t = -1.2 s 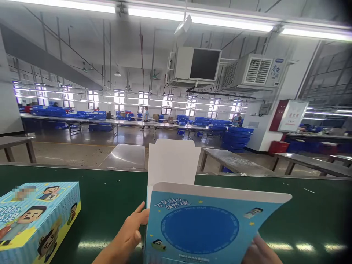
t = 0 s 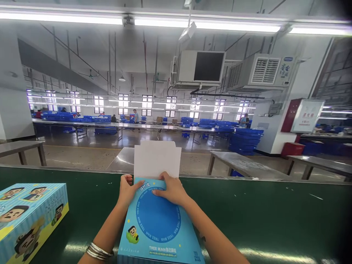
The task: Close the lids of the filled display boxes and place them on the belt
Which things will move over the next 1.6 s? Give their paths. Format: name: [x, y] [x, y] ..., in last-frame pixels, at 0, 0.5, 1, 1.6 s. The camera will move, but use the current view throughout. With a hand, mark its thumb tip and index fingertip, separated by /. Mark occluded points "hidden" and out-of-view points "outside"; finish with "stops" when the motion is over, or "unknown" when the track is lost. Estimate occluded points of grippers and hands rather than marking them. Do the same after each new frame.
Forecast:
light blue cartoon display box: [158, 220] [160, 224] [198, 230] [180, 225]
left hand: [143, 180]/[136, 177] [143, 191]/[142, 185] [167, 184]/[171, 189] [165, 254]/[176, 240]
right hand: [153, 192]/[159, 184] [174, 190]/[170, 188] [218, 195]/[212, 193] [191, 250]/[183, 234]

